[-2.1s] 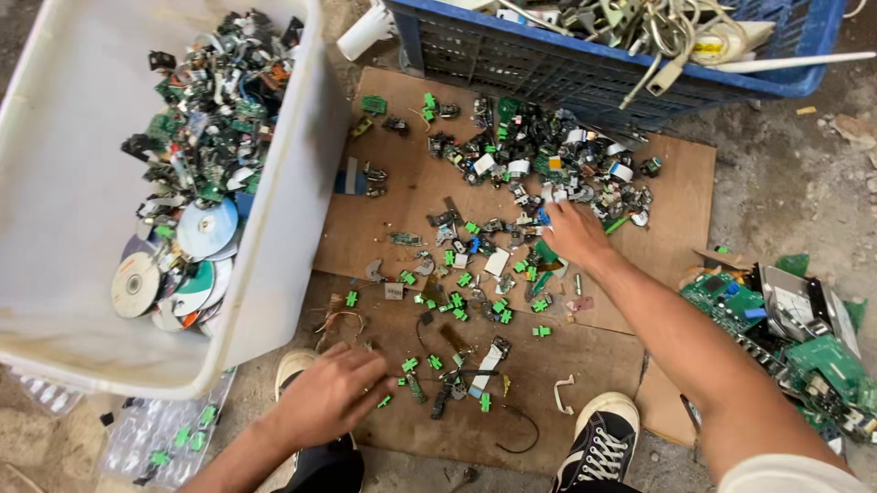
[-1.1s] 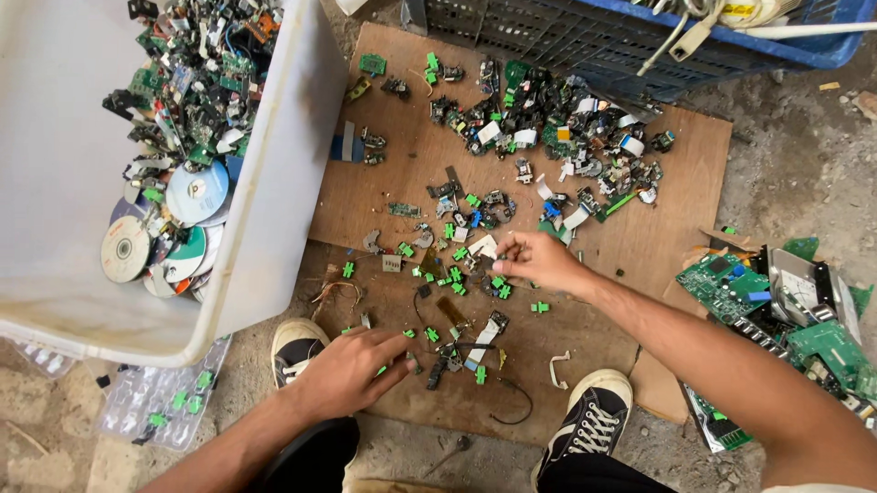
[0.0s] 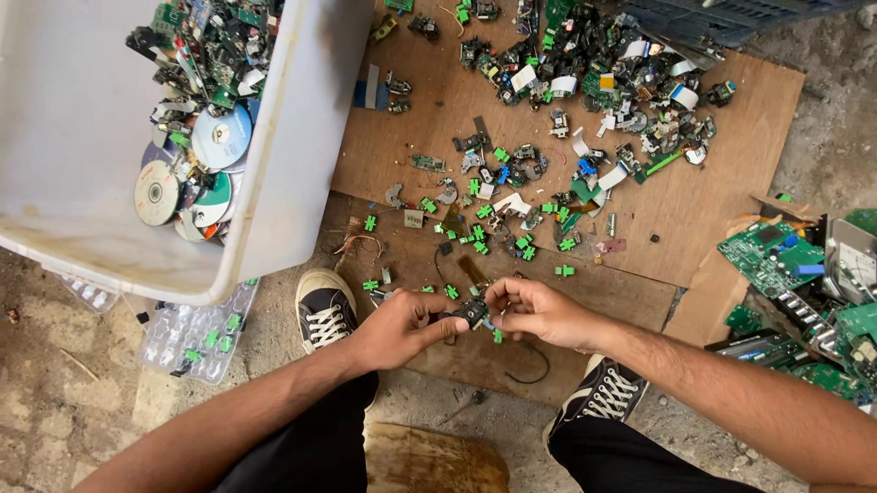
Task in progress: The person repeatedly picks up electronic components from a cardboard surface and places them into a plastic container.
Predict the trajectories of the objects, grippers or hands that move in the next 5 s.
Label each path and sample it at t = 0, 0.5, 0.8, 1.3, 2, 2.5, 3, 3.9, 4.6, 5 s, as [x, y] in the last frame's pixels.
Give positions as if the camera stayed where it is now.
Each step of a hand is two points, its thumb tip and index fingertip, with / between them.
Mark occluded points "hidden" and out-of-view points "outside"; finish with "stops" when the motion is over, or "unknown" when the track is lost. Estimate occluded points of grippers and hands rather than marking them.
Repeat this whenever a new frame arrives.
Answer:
small black optical pickup: [474, 312] [371, 167] outside hidden hidden hidden hidden hidden hidden hidden
component with cream bracket and ribbon: [511, 207] [511, 207] [511, 207] [511, 207] [502, 222] [496, 233] [450, 291] [220, 26] hidden hidden
left hand: [466, 325]/[458, 334] [356, 171]/[374, 217] outside/[258, 34] [377, 212]/[401, 203] [449, 333]/[457, 335] [441, 328]/[447, 326] [449, 313]/[440, 316] [188, 35]/[233, 57] [367, 226]/[368, 237] [383, 256]/[384, 236]
right hand: [495, 323]/[486, 308] [507, 309]/[498, 304] [507, 302]/[500, 300] [515, 298]/[507, 293] [512, 229]/[498, 194] [492, 245]/[507, 244] [462, 300]/[477, 315] [499, 258]/[481, 280] [501, 281]/[497, 282] [498, 285]/[494, 283]

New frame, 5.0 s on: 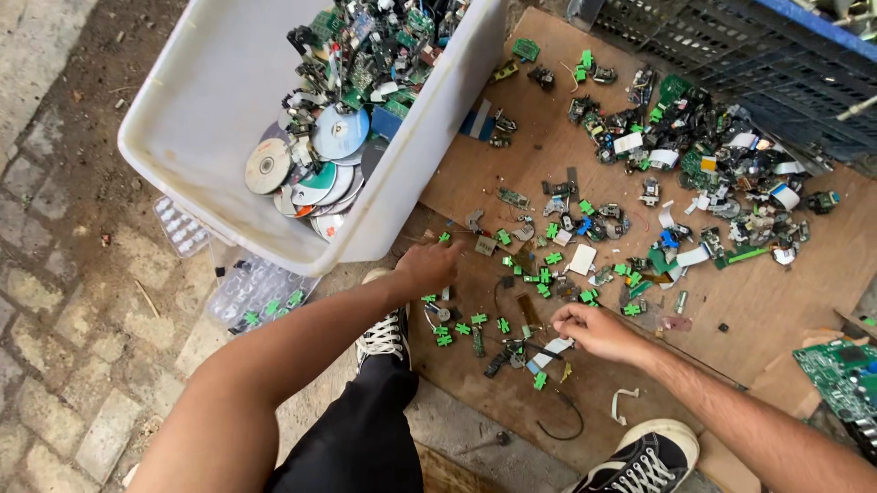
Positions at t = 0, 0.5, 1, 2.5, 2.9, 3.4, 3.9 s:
curved grey metal piece: [474, 219] hidden hidden [501, 208] [397, 2] hidden hidden
left hand: [452, 270]/[458, 252] [476, 235]/[494, 215] [472, 234]/[470, 226] [504, 220]/[498, 235] outside/[415, 25] [435, 148]/[444, 128] [454, 324]/[465, 324]
right hand: [559, 327]/[554, 325] [564, 336]/[557, 332] [570, 336]/[564, 333] [564, 318]/[556, 296] [569, 314]/[564, 295] [555, 307]/[549, 300] [505, 143]/[516, 117]

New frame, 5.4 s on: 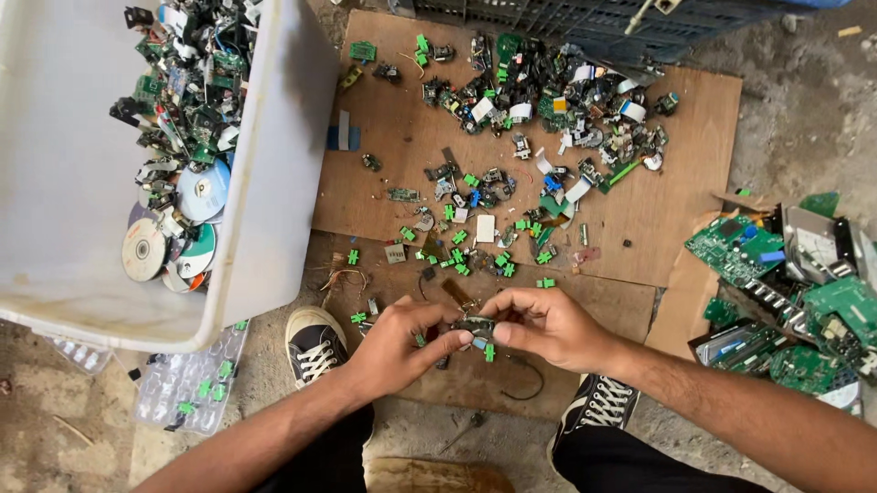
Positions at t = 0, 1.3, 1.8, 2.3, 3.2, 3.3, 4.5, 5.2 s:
dark metal and brass component: [476, 327] [203, 10] hidden hidden hidden hidden hidden hidden
small silver optical pickup: [522, 145] [522, 145] [522, 145] [522, 145] [476, 316] [469, 327] hidden hidden
left hand: [471, 339]/[462, 335] outside/[198, 48] [395, 243]/[381, 258] [459, 373]/[457, 378] [462, 338]/[457, 323] [457, 336]/[452, 338] [227, 101]/[233, 95] [427, 338]/[428, 340]
right hand: [492, 330]/[481, 323] [486, 320]/[476, 315] [500, 281]/[495, 277] [524, 169]/[505, 140] [488, 313]/[476, 291] [477, 323]/[462, 301] [520, 312]/[513, 306] [532, 147]/[509, 147]

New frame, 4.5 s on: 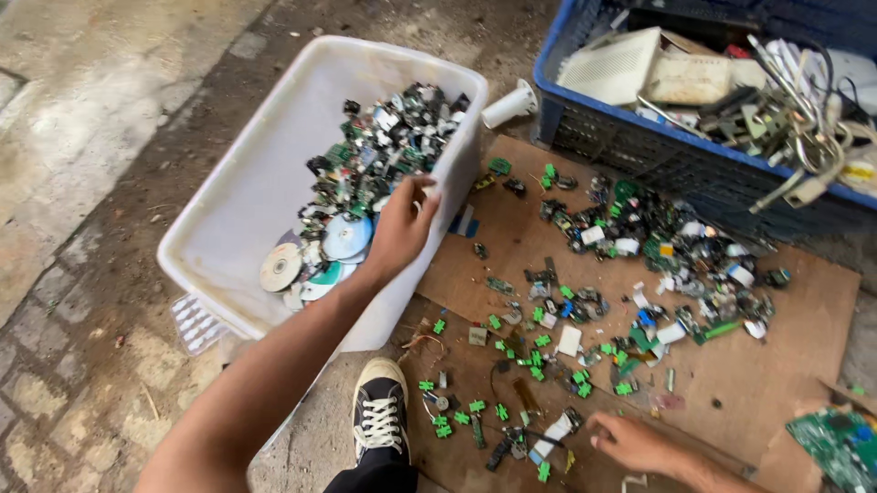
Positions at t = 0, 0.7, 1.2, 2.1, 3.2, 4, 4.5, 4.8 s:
component with curled white ribbon cable: [626, 246] [626, 246] [629, 256] [570, 449] [418, 132] [432, 98] stops
left hand: [437, 193]/[435, 188] [518, 430]/[515, 432] [516, 429]/[513, 433] [547, 464]/[542, 459] [417, 121]/[425, 148] [515, 383]/[492, 396] [523, 463]/[518, 468] [525, 462]/[520, 468]
right hand: [596, 441]/[588, 432] [642, 285]/[618, 278] [627, 273]/[624, 278] [579, 467]/[580, 420] [574, 452]/[567, 452] [605, 423]/[601, 419] [706, 346]/[699, 314] [706, 352]/[686, 301]

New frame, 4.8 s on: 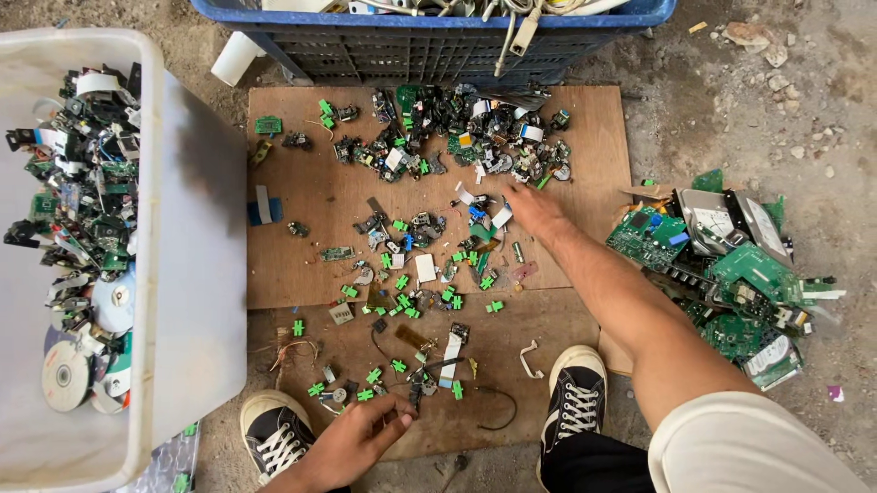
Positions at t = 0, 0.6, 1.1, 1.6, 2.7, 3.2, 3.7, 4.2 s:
component with blue-edged white ribbon cable: [503, 214] [463, 295] [435, 422] [377, 343] [68, 119] stops
small green circuit board: [455, 144] [455, 144] [455, 144] [455, 144] [455, 144] [455, 144] [455, 144] [436, 280]
left hand: [409, 418]/[410, 424] [412, 409]/[414, 412] [417, 417]/[413, 428] [345, 352]/[342, 384] [287, 312]/[284, 315] [386, 378]/[390, 384] [377, 379]/[381, 388] [384, 374]/[388, 362]
right hand: [530, 216]/[497, 180] [475, 300]/[469, 261] [442, 409]/[415, 404] [446, 368]/[427, 334] [488, 322]/[477, 308] [454, 193]/[456, 189] [476, 188]/[467, 172] [452, 290]/[438, 258]

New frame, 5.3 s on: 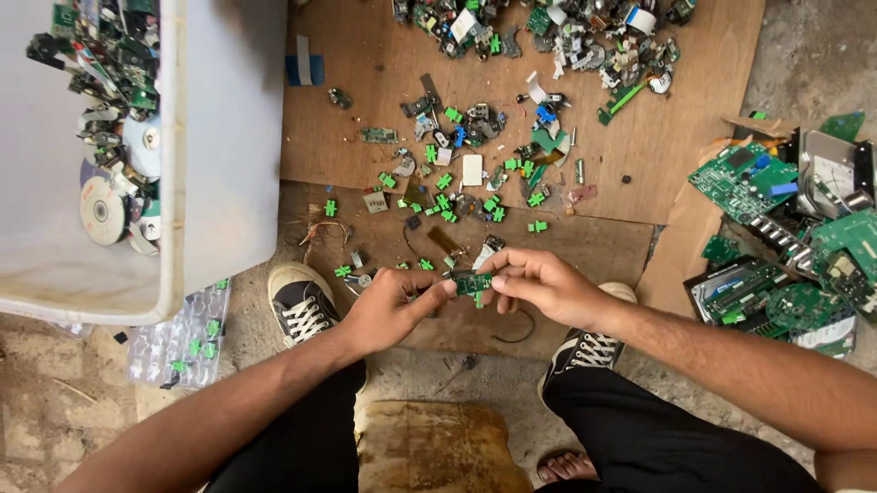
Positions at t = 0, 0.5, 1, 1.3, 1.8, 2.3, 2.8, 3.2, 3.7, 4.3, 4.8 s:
small green circuit board: [470, 282] [247, 14] hidden hidden hidden hidden hidden hidden hidden hidden hidden
optical pickup with short white and blue ribbon: hidden hidden hidden hidden hidden [465, 18] [477, 167] [482, 307] [480, 308] [365, 208] outside
left hand: [450, 285]/[447, 311] [215, 36]/[253, 84] outside [305, 188]/[320, 201] [407, 335]/[414, 329] [391, 324]/[396, 323] [406, 318]/[409, 307] [460, 345]/[458, 297] [448, 332]/[462, 320] [345, 214]/[317, 262] outside
right hand: [495, 283]/[477, 273] [502, 266]/[486, 266] [500, 268]/[486, 268] [508, 261]/[495, 257] [442, 92]/[433, 89] [451, 75]/[442, 35] [482, 149]/[476, 134] [492, 288]/[472, 288] [493, 296]/[478, 295] [501, 247]/[488, 234] [513, 244]/[503, 232]

